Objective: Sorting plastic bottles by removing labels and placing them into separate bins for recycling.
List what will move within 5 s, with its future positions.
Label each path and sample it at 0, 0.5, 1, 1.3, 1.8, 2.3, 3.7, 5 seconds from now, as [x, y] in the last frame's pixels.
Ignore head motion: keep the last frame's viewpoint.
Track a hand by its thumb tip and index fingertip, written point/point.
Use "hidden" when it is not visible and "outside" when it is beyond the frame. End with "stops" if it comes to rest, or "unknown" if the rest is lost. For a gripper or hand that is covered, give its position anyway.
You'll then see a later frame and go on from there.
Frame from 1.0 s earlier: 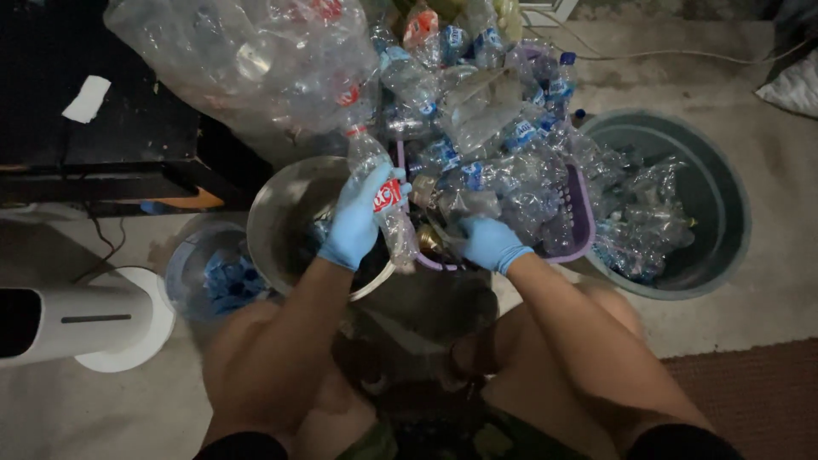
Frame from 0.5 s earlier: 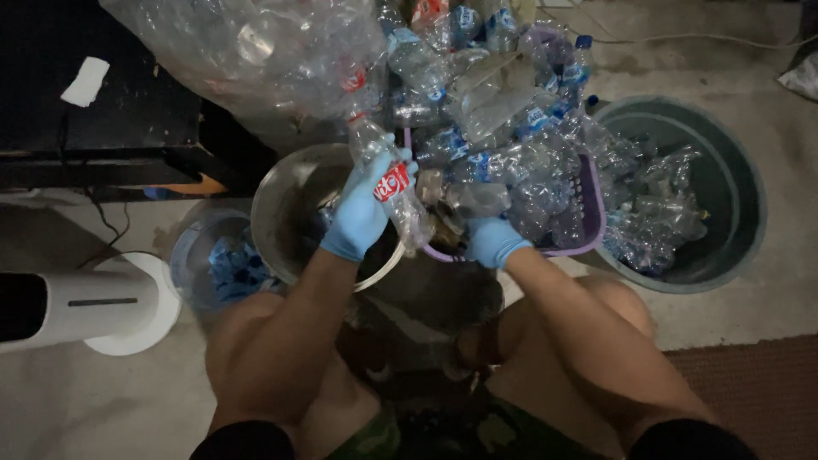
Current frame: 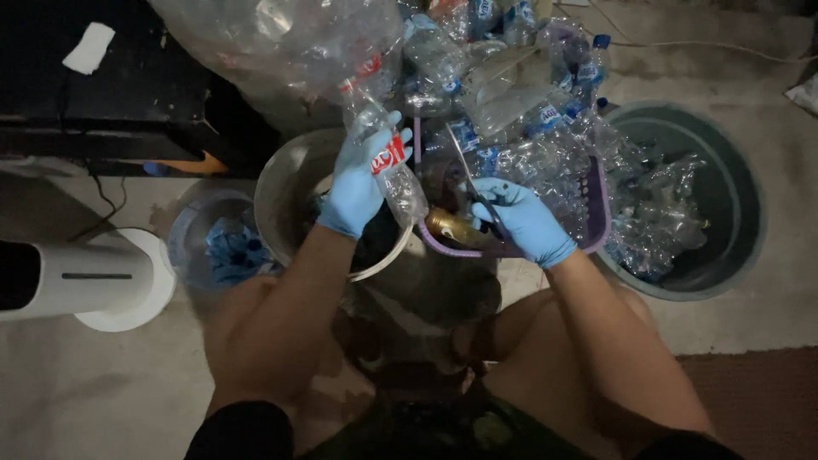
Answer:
clear plastic bottle with red neck ring: [386, 158] [378, 155] [386, 159] [386, 157] [381, 157] [393, 161] [460, 169] [452, 165]
dark-handled scissors: [474, 192] [444, 218] [447, 216] [447, 214] [463, 188] hidden hidden hidden
red and white bottle label: [389, 156] [383, 153] [390, 158] [391, 156] [384, 155] [397, 163] [463, 177] [439, 191]
left hand: [387, 134]/[384, 112] [379, 123]/[377, 113] [387, 126]/[390, 118] [386, 126]/[386, 117] [377, 124]/[380, 117] [391, 131]/[389, 125] [449, 181]/[447, 179] [457, 191]/[443, 162]
right hand: [469, 208]/[467, 186] [450, 229]/[435, 220] [445, 230]/[438, 217] [446, 230]/[440, 214] [467, 202]/[459, 186] [461, 231]/[466, 224] [458, 184]/[452, 166] [441, 222]/[471, 160]

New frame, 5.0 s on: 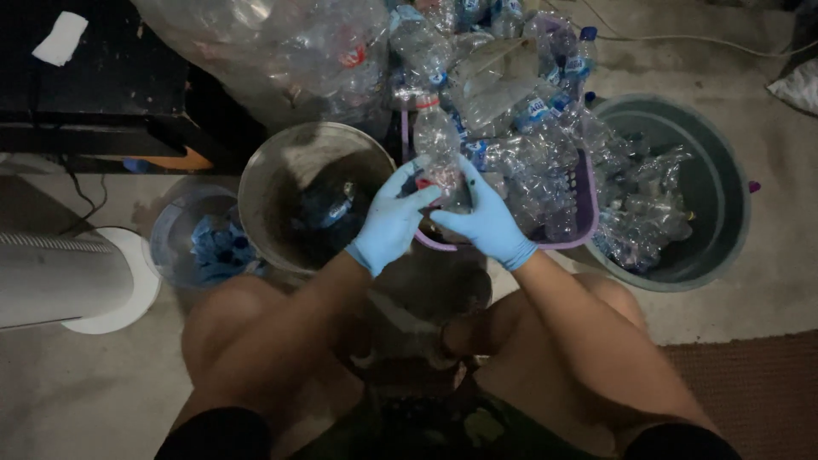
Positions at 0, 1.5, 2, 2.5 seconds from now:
clear plastic bottle with red neck ring: [438, 160] [448, 183] [432, 218] [437, 192]
red and white bottle label: [426, 187] hidden hidden [335, 190]
left hand: [443, 187]/[430, 157] [353, 179]/[344, 178] [396, 157]/[467, 136] [455, 146]/[449, 138]
right hand: [428, 218]/[457, 155] [436, 219]/[433, 191] [458, 236]/[404, 236] [412, 227]/[425, 236]

